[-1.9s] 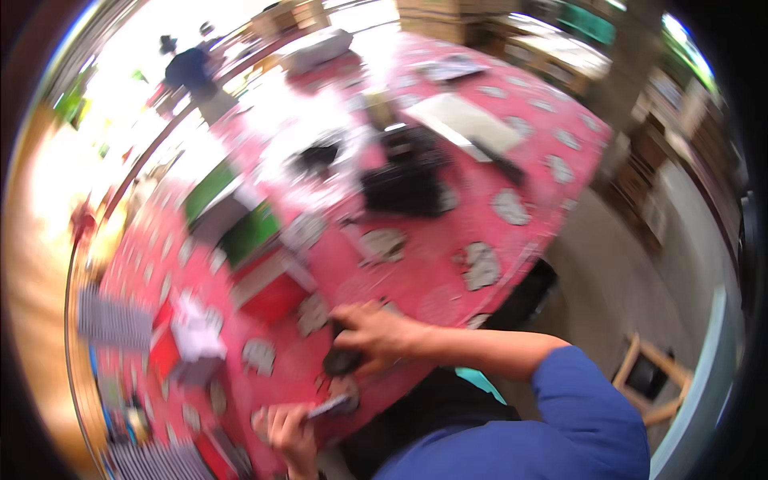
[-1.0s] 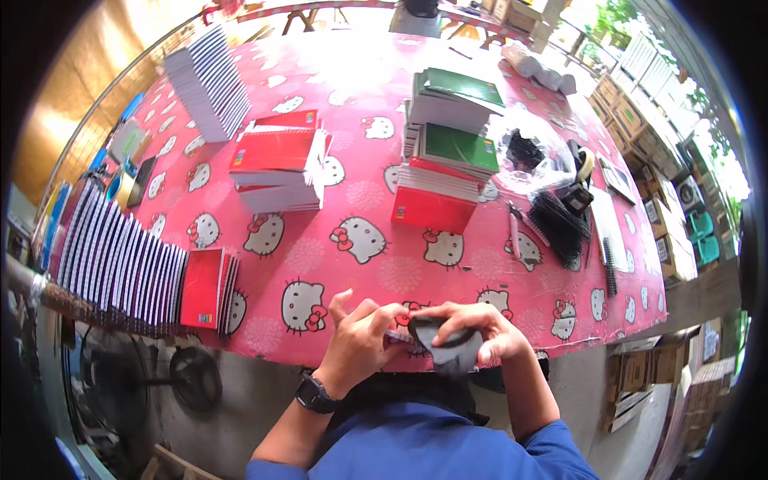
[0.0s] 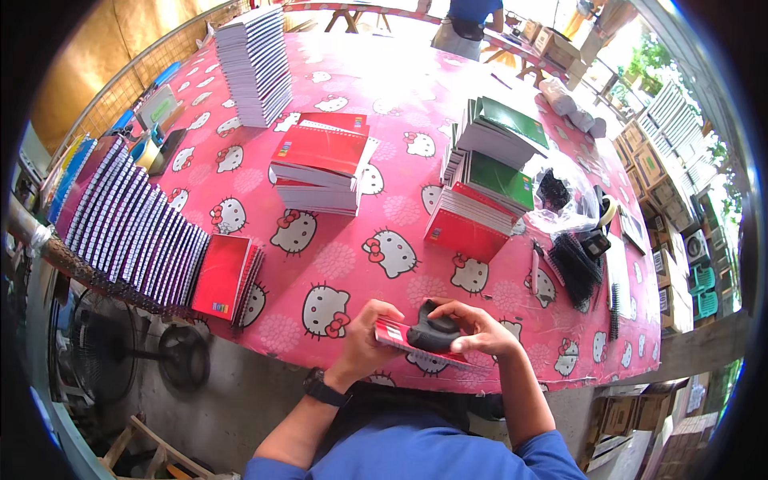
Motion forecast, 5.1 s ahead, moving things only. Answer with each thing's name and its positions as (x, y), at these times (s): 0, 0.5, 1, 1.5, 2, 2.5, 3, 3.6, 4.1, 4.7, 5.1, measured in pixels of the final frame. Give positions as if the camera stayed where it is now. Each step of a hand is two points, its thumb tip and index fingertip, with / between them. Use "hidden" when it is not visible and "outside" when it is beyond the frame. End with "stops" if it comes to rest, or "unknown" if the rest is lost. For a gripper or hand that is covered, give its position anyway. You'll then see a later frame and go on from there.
black rubber pad: (433, 330) (427, 315) (429, 298) (410, 292) (410, 292) (410, 292) (393, 313) (493, 318) stops
small red notebook: (414, 343) (411, 339) (415, 338) (418, 326) (423, 335) (401, 347) (223, 281) (218, 276) stops
small red notebook: hidden hidden hidden hidden hidden hidden (467, 238) (456, 223) (414, 306) (396, 325) (399, 314)
black spiral coil: (437, 359) (419, 341) (419, 337) (425, 321) (431, 332) (396, 332) hidden hidden hidden hidden hidden
black spiral coil: hidden hidden hidden hidden hidden hidden hidden hidden hidden (564, 269) (580, 266)
left hand: (407, 343)/(400, 319) (387, 328)/(386, 312) (386, 326)/(388, 316) (414, 330)/(414, 314) (414, 333)/(414, 320) (401, 338)/(393, 326) (234, 226)/(235, 225) (285, 260)/(281, 218) (390, 305)/(413, 290) (383, 328)/(393, 317) (401, 323)/(414, 314)
right hand: (453, 345)/(433, 322) (444, 334)/(428, 313) (449, 312)/(437, 290) (429, 329)/(434, 308) (416, 339)/(433, 321) (405, 334)/(407, 324) (381, 343)/(378, 294) (468, 225)/(476, 209) (443, 307)/(446, 298) (551, 273)/(554, 266) (578, 263)/(577, 255)

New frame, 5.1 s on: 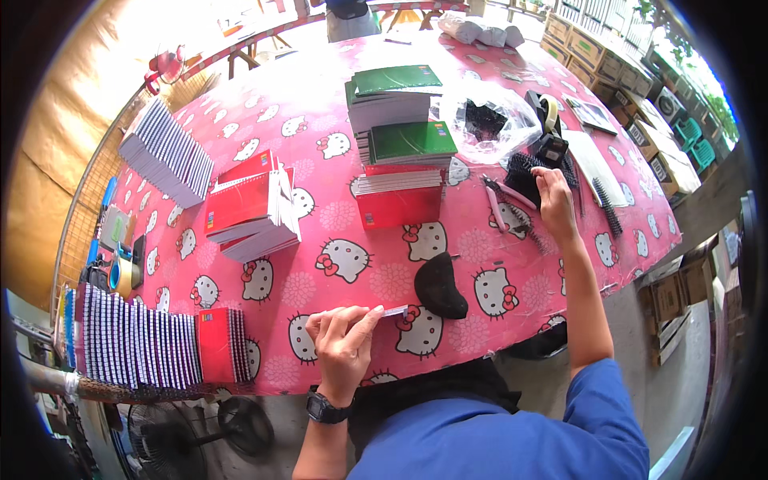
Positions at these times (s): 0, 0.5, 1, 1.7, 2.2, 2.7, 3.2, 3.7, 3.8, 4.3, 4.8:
black rubber pad: (439, 287) (439, 287) (439, 287) (439, 287) (435, 291) (432, 276) (429, 301) (421, 328) (413, 347) (388, 336) (386, 310)
small red notebook: (362, 316) (349, 319) (355, 324) (358, 326) (360, 335) (356, 351) (367, 341) (373, 354) (378, 355) (363, 344) (371, 342)
black spiral coil: (542, 180) (497, 236) (426, 310) (422, 322) (416, 336) (418, 342) (419, 348) (421, 354) (424, 353) (437, 350) (417, 343)
left hand: (374, 320)/(379, 309) (374, 322)/(377, 308) (383, 328)/(392, 314) (378, 331)/(389, 317) (414, 342)/(405, 327) (406, 344)/(401, 331) (400, 345)/(395, 338) (396, 355)/(395, 339) (398, 351)/(388, 317) (377, 338)/(332, 312) (386, 342)/(352, 334)
right hand: (537, 178)/(534, 170) (402, 301)/(390, 279) (420, 311)/(415, 307) (423, 333)/(405, 310) (430, 304)/(420, 261) (454, 287)/(457, 275) (425, 315)/(440, 276) (421, 348)/(413, 315) (425, 368)/(411, 338) (400, 347)/(389, 318) (388, 327)/(387, 294)

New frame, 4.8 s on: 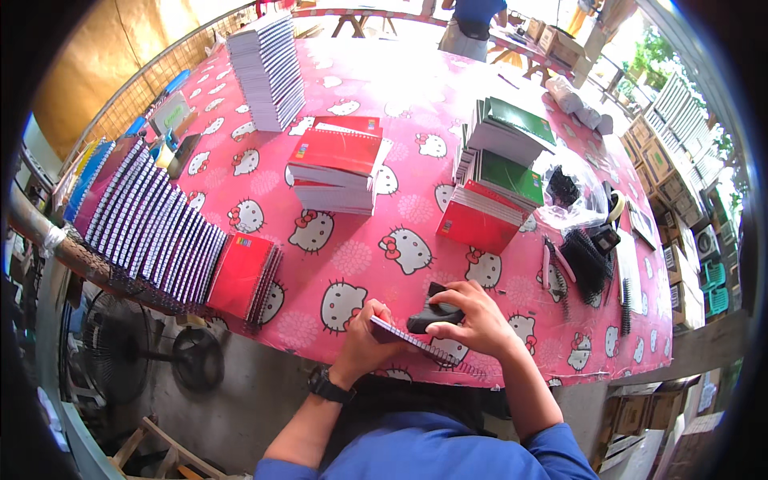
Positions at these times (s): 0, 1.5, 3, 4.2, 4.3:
black rubber pad: (434, 314) (472, 290) stops
small red notebook: (406, 338) (414, 333) (242, 278) stops
small red notebook: (476, 229) (476, 229) (406, 327) (410, 320) (410, 321)
black spiral coil: (442, 356) (423, 332) hidden hidden hidden
black spiral coil: hidden hidden (563, 268) (494, 327) (482, 330)
left hand: (412, 344)/(386, 323) (423, 331)/(418, 321) (428, 336)/(442, 330) (441, 332)/(450, 323) (441, 331)/(450, 323)
right hand: (429, 331)/(436, 301) (425, 346)/(433, 326) (551, 276)/(557, 269) (477, 335)/(478, 322) (475, 337)/(478, 325)

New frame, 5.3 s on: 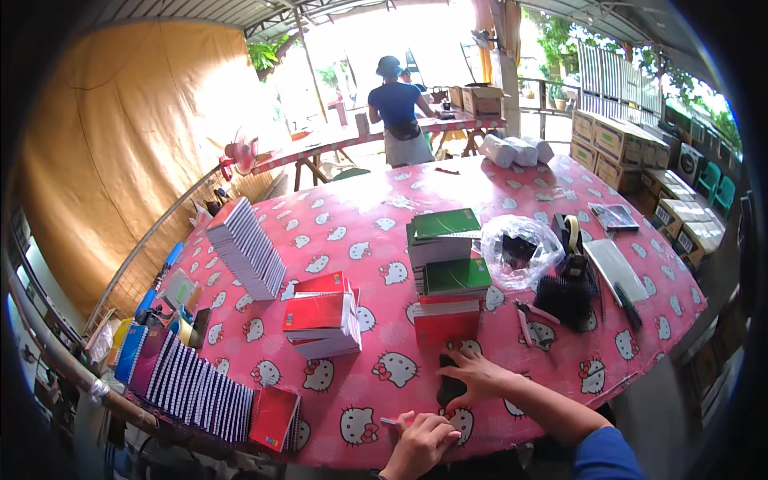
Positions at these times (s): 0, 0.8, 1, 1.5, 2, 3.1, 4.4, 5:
black rubber pad: (451, 384) (469, 424) (466, 415) (478, 376) (485, 372) (485, 372) (480, 378) (483, 427)
black spiral coil: hidden (487, 437) (484, 430) (454, 428) (457, 418) hidden hidden (468, 446)
left hand: (459, 435)/(458, 422) (435, 435)/(426, 427) (436, 434)/(428, 427) (444, 433)/(446, 423) (442, 427)/(441, 417) (449, 421)/(445, 413) (446, 442)/(445, 434) (445, 445)/(440, 431)
right hand: (452, 406)/(437, 369) (464, 424)/(455, 406) (470, 424)/(454, 409) (477, 402)/(476, 387) (466, 422)/(466, 413) (460, 408)/(452, 390) (478, 404)/(473, 371) (504, 434)/(468, 425)

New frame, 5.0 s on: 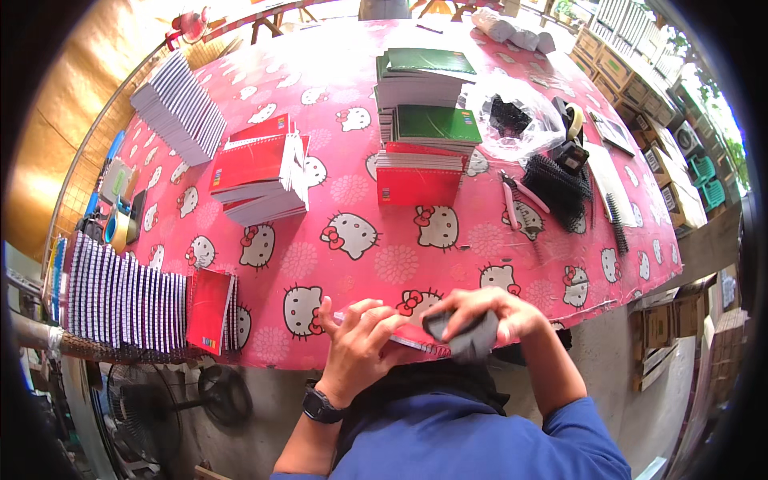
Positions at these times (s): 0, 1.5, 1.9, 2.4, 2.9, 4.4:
black rubber pad: (463, 332) (412, 313) (421, 258) (446, 272) stops
small red notebook: (396, 334) (381, 316) (399, 316) (389, 317) (379, 327) (209, 298)
black spiral coil: (438, 350) (445, 329) (418, 314) (413, 305) (393, 311) hidden
left hand: (410, 344)/(405, 327) (397, 320)/(367, 301) (404, 320)/(367, 299) (391, 313)/(382, 301) (392, 318)/(382, 307) (232, 281)/(206, 244)
right hand: (491, 347)/(442, 325) (423, 320)/(405, 297) (421, 288)/(417, 246) (389, 319)/(392, 293) (391, 321)/(390, 305) (454, 325)/(451, 318)

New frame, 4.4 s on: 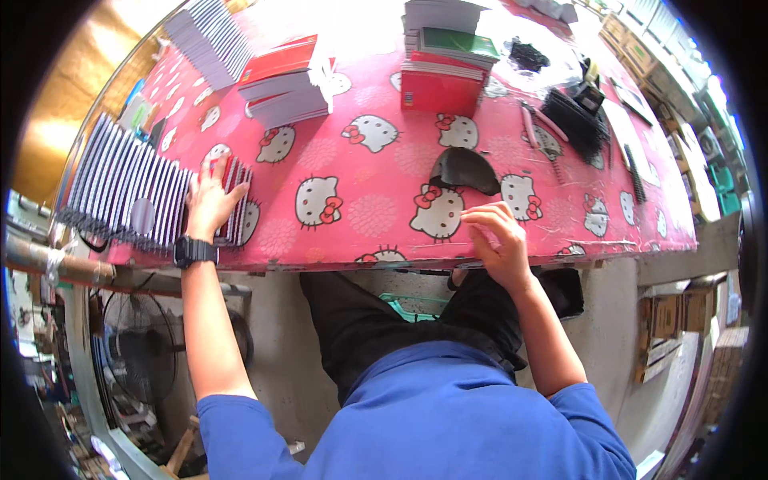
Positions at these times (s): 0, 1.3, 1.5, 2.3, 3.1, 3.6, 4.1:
bunch of red notebooks: (278, 65) (278, 65) (278, 65) (278, 65) (307, 68) (438, 97) (429, 98)
left hand: (244, 187)/(223, 150) (334, 155)/(331, 135) (326, 89)/(322, 57) (437, 98)/(437, 69) (284, 85)/(271, 89) (415, 125)/(379, 76) (396, 119)/(346, 84)
right hand: (472, 229)/(470, 219) (523, 230)/(520, 222) (519, 233)/(519, 225) (515, 230)/(515, 223) (329, 61)/(331, 63) (457, 130)/(471, 90) (437, 114)/(477, 70)

